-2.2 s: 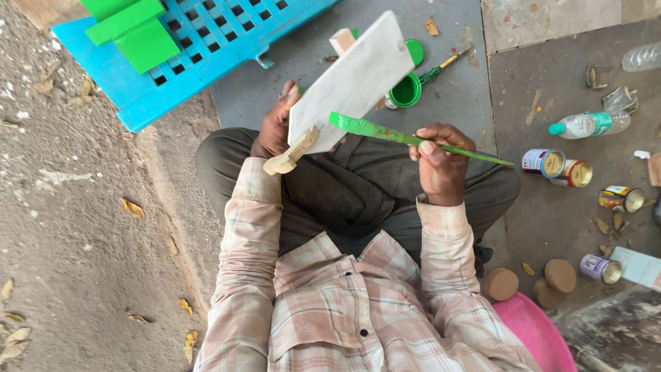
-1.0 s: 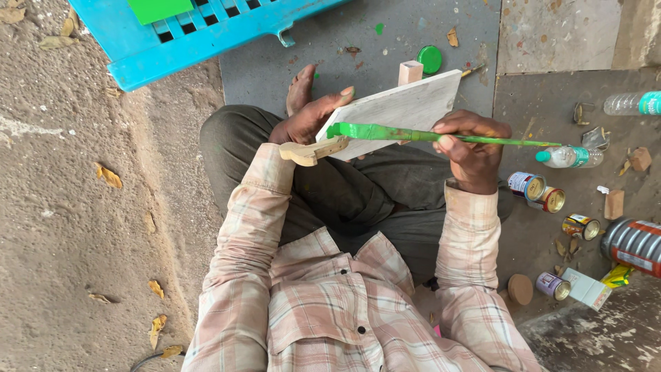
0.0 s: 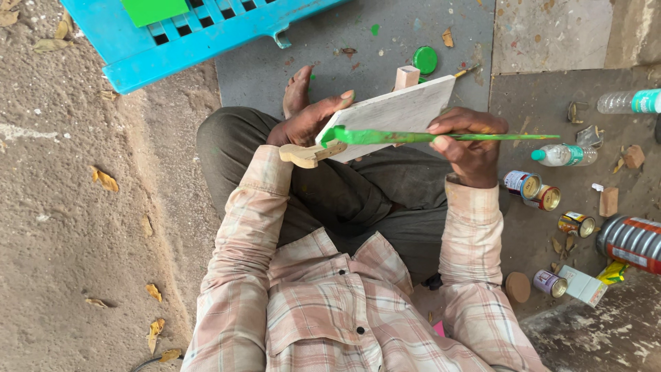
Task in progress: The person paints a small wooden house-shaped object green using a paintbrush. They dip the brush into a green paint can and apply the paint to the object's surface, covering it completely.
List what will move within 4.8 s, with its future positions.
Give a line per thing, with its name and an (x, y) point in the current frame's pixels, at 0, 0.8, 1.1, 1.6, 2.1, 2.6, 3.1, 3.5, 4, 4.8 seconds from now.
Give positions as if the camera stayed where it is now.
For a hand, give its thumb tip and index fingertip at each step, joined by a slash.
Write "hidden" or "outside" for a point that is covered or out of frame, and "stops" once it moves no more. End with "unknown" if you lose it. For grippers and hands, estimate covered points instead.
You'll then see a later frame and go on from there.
house-shaped wooden piece: (383, 119) (379, 114) (375, 111) (371, 105) (369, 104) (365, 101) (362, 100) (362, 103) (360, 104) (353, 103)
long green paintbrush: (440, 137) (451, 138) (440, 138) (446, 145) (459, 156) (422, 171) (420, 186) (443, 158) (439, 168) (419, 179)
left hand: (341, 95)/(337, 83) (339, 109)/(330, 82) (330, 98)/(308, 70) (325, 101)/(302, 71) (323, 100)/(300, 70) (321, 101)/(295, 73) (318, 100)/(295, 73) (316, 99)/(294, 72) (313, 98)/(293, 71) (304, 93)/(292, 67)
right hand: (437, 140)/(433, 130) (449, 139)/(447, 130) (430, 141)/(428, 132) (439, 144)/(437, 135) (447, 151)/(449, 141) (407, 169)/(406, 159) (397, 175)/(401, 166) (428, 154)/(430, 145) (432, 163)/(431, 156) (410, 175)/(409, 169)

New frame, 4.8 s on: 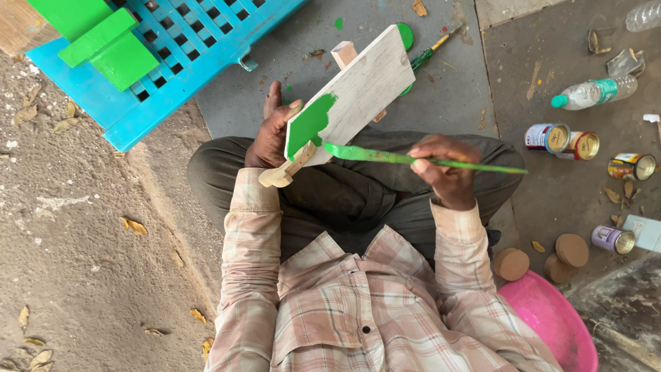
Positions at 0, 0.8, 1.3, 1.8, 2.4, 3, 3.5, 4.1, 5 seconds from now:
house-shaped wooden piece: (347, 98) (342, 99) (306, 76) (304, 80) (304, 75) (312, 74) (311, 78) (304, 77) (286, 71)
long green paintbrush: (423, 160) (430, 140) (457, 113) (427, 96) (452, 110) (426, 164) (395, 151) (382, 145) (376, 168)
left hand: (293, 103)/(282, 80) (291, 107)/(278, 83) (260, 99)/(281, 86) (257, 101)/(279, 88) (257, 95)/(294, 81) (262, 87)/(297, 85) (260, 95)/(290, 89) (252, 89)/(287, 85) (238, 86)/(290, 72)
right hand: (413, 158)/(411, 152) (421, 142)/(419, 134) (439, 105)/(439, 102) (411, 91)/(410, 87) (440, 103)/(439, 100) (426, 168)/(423, 159) (387, 152)/(382, 146) (382, 144)/(374, 139) (378, 173)/(373, 165)

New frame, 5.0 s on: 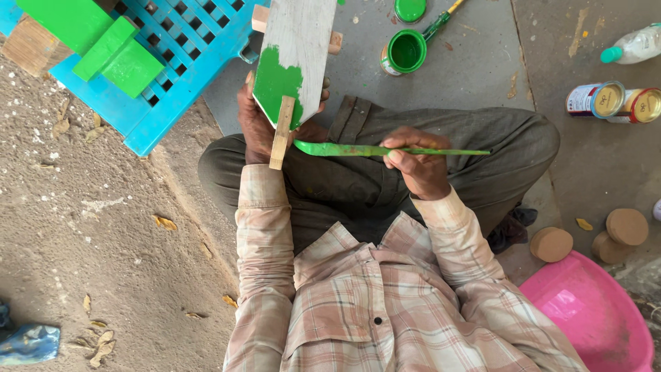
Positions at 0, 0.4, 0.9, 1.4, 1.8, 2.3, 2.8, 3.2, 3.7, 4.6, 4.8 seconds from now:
house-shaped wooden piece: (292, 57) (293, 57) (294, 59) (298, 60) (300, 63) (314, 67) (319, 65) (322, 69) (331, 70) stops
long green paintbrush: (393, 151) (394, 147) (391, 142) (399, 120) (407, 109) (425, 123) (423, 131) (432, 126) (417, 158) (424, 174) (434, 150)
left hand: (245, 79)/(297, 56) (244, 78)/(298, 57) (244, 78)/(303, 61) (245, 79)/(282, 63) (250, 83)/(281, 72) (262, 79)/(282, 79) (267, 80)/(290, 74) (273, 80)/(289, 80) (281, 85)/(292, 77) (283, 91)/(290, 72) (284, 91)/(286, 67)
right hand: (395, 155)/(390, 147) (398, 151)/(393, 145) (390, 145)/(384, 138) (396, 120)/(391, 114) (402, 108)/(398, 104) (424, 123)/(416, 118) (415, 133)/(410, 127) (421, 130)/(416, 122) (393, 160)/(391, 147) (398, 176)/(395, 164) (410, 157)/(406, 146)

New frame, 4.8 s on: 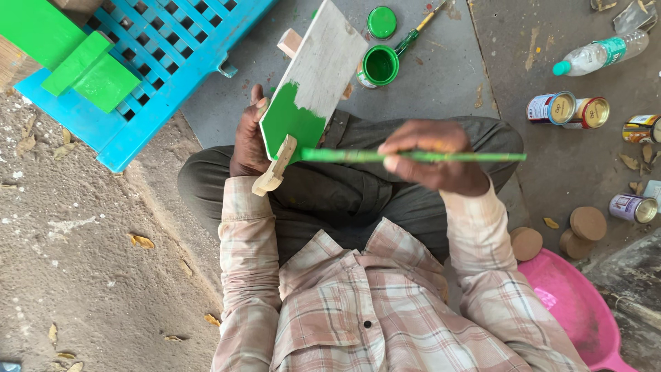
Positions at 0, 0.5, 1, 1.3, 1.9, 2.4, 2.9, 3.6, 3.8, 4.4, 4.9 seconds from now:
house-shaped wooden piece: (310, 87) (314, 91) (322, 99) (318, 104) (248, 153) (250, 172) (247, 167) (283, 163) (287, 164) (294, 170) (292, 171)
long green paintbrush: (411, 157) (408, 157) (437, 123) (432, 103) (437, 81) (400, 73) (421, 81) (429, 148) (424, 152) (421, 178) (419, 169)
left hand: (263, 105)/(265, 82) (268, 112)/(258, 92) (271, 111)/(261, 84) (272, 116)/(261, 83) (202, 182)/(253, 160) (208, 199)/(253, 181) (203, 194)/(250, 175) (235, 188)/(252, 184) (239, 193)/(262, 180) (244, 205)/(282, 183) (243, 202)/(280, 178)
right hand: (388, 165)/(384, 155) (379, 159)/(379, 149) (416, 125)/(414, 116) (418, 104)/(412, 94) (418, 73)/(418, 68) (384, 70)/(385, 68) (410, 76)/(409, 76) (426, 150)/(422, 138) (408, 149)/(409, 136) (398, 175)/(396, 163) (397, 164)/(398, 153)

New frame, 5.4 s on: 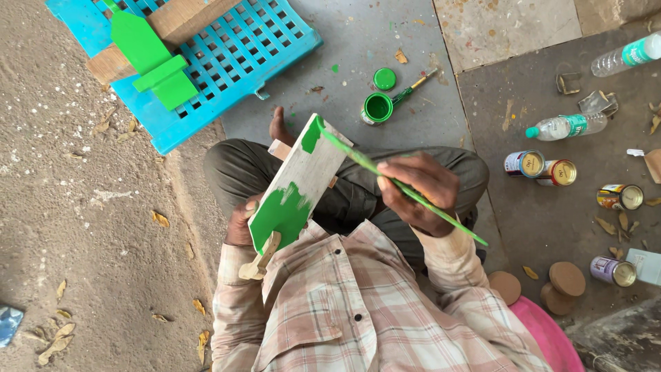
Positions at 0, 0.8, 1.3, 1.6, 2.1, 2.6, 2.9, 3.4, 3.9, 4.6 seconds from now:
house-shaped wooden piece: (297, 186) (304, 182) (310, 182) (311, 179) (316, 177) (312, 176) (313, 179) (300, 184) (296, 186) (293, 187)
long green paintbrush: (399, 184) (382, 208) (419, 166) (384, 219) (411, 178) (386, 219) (416, 169) (404, 193) (390, 194) (403, 202)
left hand: (251, 205)/(282, 196) (258, 201)/(296, 190) (265, 198)/(302, 187) (267, 196)/(303, 183) (272, 193)/(302, 186) (267, 193)/(299, 183) (268, 195)/(299, 188) (253, 201)/(281, 193) (249, 201)/(273, 194) (245, 202)/(266, 196)
right hand: (381, 176)/(382, 166) (362, 206)/(359, 195) (406, 165)/(405, 154) (362, 217)/(358, 204) (395, 179)/(393, 166) (367, 226)/(357, 216) (403, 169)/(401, 159) (389, 183)/(392, 170) (378, 191)/(377, 177) (380, 195)/(381, 184)

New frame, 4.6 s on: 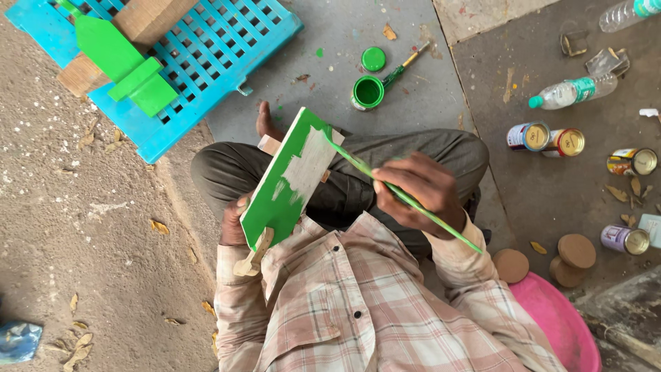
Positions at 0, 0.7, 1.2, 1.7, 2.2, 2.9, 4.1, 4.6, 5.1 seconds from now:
house-shaped wooden piece: (290, 180) (271, 187) (268, 189) (264, 190) (265, 185) (303, 175) (311, 166) (303, 172) (296, 174)
long green paintbrush: (400, 192) (434, 122) (399, 102) (416, 106) (438, 110) (407, 155) (380, 217) (426, 162) (392, 185)
left hand: (243, 200)/(264, 191) (224, 206)/(253, 201) (221, 212)/(255, 202) (217, 213)/(255, 204) (218, 209)/(260, 198) (255, 196)/(282, 191) (266, 185)/(295, 176) (256, 191)/(292, 181) (250, 193)/(282, 183)
right hand: (376, 186)/(375, 176) (414, 114)/(418, 107) (387, 98)/(389, 97) (404, 101)/(404, 101) (427, 103)/(425, 101) (391, 160)/(386, 153) (363, 221)/(357, 210) (408, 157)/(407, 144) (376, 179)/(374, 165)

